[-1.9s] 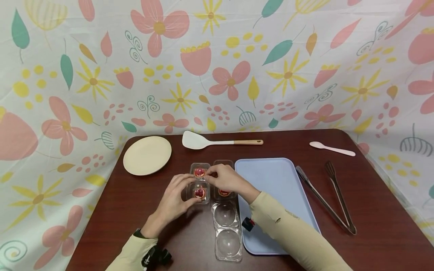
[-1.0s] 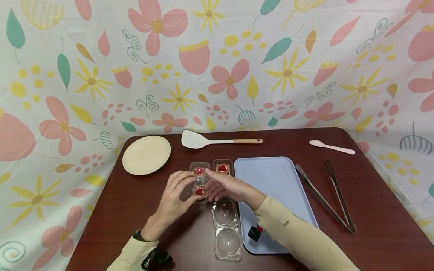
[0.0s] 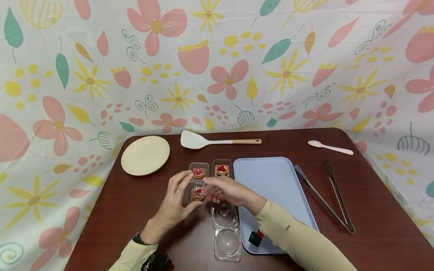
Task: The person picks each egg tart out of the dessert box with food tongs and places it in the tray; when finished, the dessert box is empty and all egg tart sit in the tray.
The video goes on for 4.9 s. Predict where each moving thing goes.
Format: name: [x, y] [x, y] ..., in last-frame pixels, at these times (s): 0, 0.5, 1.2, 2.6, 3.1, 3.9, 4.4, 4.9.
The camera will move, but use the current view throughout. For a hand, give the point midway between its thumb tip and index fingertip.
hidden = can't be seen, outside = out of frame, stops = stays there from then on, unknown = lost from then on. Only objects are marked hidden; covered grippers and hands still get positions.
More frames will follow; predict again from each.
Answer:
clear plastic domed lid: [196, 189] [196, 192] [195, 198] [192, 218] stops
left hand: [205, 188] [203, 188] [201, 196] [196, 218] stops
right hand: [210, 188] [212, 191] [210, 197] [203, 220] [205, 220] [206, 220] [207, 221] [207, 217]

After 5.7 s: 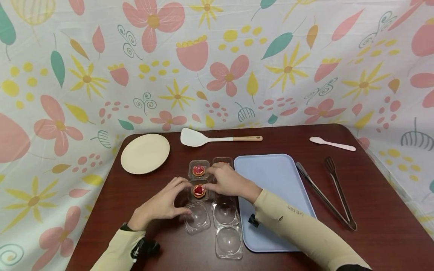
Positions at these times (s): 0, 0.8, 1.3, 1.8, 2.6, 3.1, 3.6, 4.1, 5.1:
left hand: [200, 199] [199, 174] [203, 170] [205, 168] stops
right hand: [211, 180] [212, 162] stops

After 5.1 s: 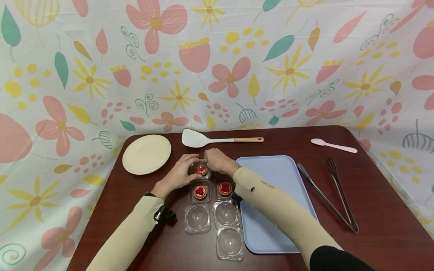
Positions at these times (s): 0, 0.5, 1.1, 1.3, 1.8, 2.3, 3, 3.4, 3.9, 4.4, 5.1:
clear plastic domed lid: [199, 168] [199, 167] [200, 165] [200, 165] [199, 166] [198, 169] [197, 173] [199, 175] [199, 180] [199, 191] [200, 210]
left hand: [208, 169] [207, 167] [207, 163] [208, 164] [207, 166] [207, 168] [211, 174] [210, 175] [210, 179] [208, 188] [208, 210]
right hand: [214, 162] [212, 157] [212, 156] [212, 156] [211, 156] [212, 162] [213, 171] [215, 173] [216, 179] [216, 188] [212, 207]

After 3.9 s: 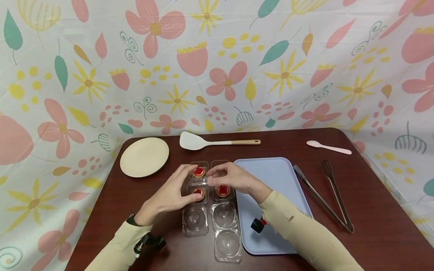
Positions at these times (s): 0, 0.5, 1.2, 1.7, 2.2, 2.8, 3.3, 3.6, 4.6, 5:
clear plastic domed lid: [197, 181] [197, 192] [198, 210] [199, 220] [199, 227] [197, 238] [196, 243] stops
left hand: [207, 181] [206, 189] [206, 210] [206, 221] [205, 229] [204, 238] [204, 244] [205, 246] stops
right hand: [214, 180] [213, 189] [210, 208] [207, 220] [210, 228] [208, 238] [206, 242] [207, 245] stops

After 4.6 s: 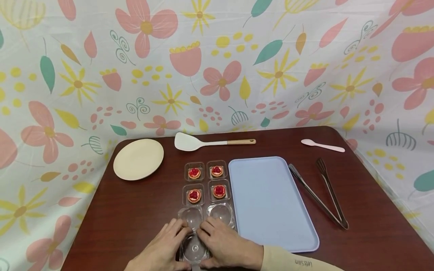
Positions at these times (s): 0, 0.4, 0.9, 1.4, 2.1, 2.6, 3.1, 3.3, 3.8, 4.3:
left hand: [200, 249] [200, 250] [199, 247] [203, 229] [211, 204] [215, 194] [219, 190] stops
right hand: [205, 248] [205, 249] [208, 239] [215, 221] [245, 190] [268, 180] [292, 174] [299, 175] [315, 175] [324, 183]

